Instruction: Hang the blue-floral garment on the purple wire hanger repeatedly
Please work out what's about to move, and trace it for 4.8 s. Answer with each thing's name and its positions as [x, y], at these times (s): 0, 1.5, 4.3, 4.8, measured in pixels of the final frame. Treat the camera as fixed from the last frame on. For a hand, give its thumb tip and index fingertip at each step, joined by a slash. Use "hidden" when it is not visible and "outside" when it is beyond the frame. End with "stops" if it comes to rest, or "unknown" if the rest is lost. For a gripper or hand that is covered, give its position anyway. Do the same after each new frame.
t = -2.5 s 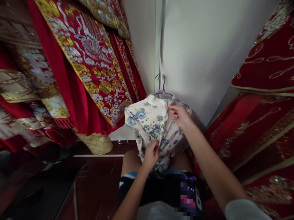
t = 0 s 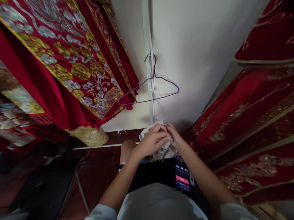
white garment with blue floral print: [164, 147] [149, 122] hidden [149, 129]
left hand: [169, 137]/[171, 139] [124, 105]/[123, 110] unknown

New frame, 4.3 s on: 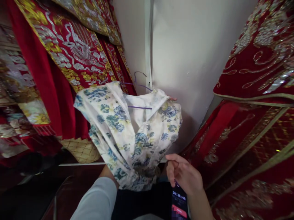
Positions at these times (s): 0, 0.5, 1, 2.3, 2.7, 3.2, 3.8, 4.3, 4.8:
white garment with blue floral print: hidden [145, 146] [142, 141] [146, 132] [148, 138] [139, 136] [157, 139] [160, 151] [154, 186]
right hand: [182, 163]/[166, 157] [162, 154]/[161, 154] [153, 153]/[155, 156] [154, 110]/[153, 112] [154, 114]/[154, 116] [151, 134]/[154, 137] [166, 150]/[169, 156] [164, 146]/[159, 152] unknown

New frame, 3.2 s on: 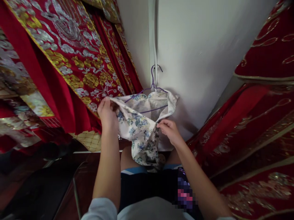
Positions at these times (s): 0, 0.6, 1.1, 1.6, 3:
white garment with blue floral print: [144, 127] [163, 129] [167, 142] [162, 176] [154, 133]
right hand: [157, 125]/[160, 128] [173, 141]/[176, 147] [170, 137]/[166, 143] unknown

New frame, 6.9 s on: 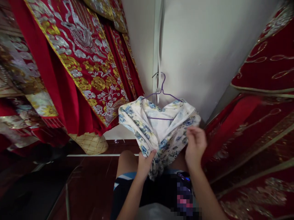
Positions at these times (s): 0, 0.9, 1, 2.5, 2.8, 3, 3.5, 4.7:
white garment with blue floral print: [158, 134] [154, 134] [153, 133] [154, 129] [166, 130] [166, 134] [162, 157] [151, 144]
left hand: [156, 150]/[155, 146] [150, 152]/[141, 143] [159, 151]/[159, 148] [115, 110]/[119, 109] [137, 133]/[138, 134] [148, 136]/[149, 138] [165, 141]/[168, 144] [133, 139]/[125, 146]
right hand: [186, 131]/[187, 130] [164, 146]/[163, 153] [162, 148]/[161, 155] [163, 132]/[164, 137] [175, 140]/[178, 147] [179, 141]/[182, 148] [168, 139]/[157, 144] [161, 114]/[161, 110]

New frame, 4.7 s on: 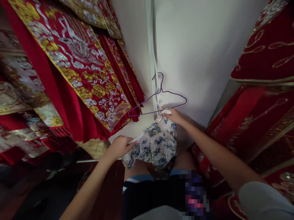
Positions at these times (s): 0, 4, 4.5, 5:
white garment with blue floral print: [155, 145] hidden [154, 135] [161, 135]
right hand: [163, 114]/[162, 110] [182, 149]/[176, 149] [166, 145]/[167, 155] [165, 149]/[165, 158]

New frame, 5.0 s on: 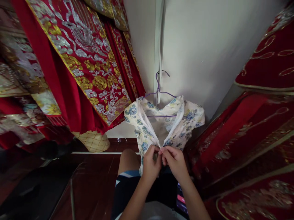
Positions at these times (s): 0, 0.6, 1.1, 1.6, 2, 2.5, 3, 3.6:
white garment with blue floral print: [158, 133] [156, 126] [158, 130] [158, 130] [168, 138] [162, 161] [163, 144] [157, 134]
left hand: [160, 151]/[161, 155] [161, 144]/[164, 142] [154, 95]/[155, 96] [125, 125]/[123, 128] [153, 134]/[152, 136] [163, 137]/[162, 136] [142, 153]/[137, 156] [132, 127]/[131, 134]
right hand: [161, 147]/[160, 155] [165, 97]/[163, 105] [160, 109]/[160, 116] [157, 136]/[157, 143] [169, 143]/[169, 147] [165, 144]/[159, 149] [175, 120]/[168, 115] [174, 117]/[172, 118]

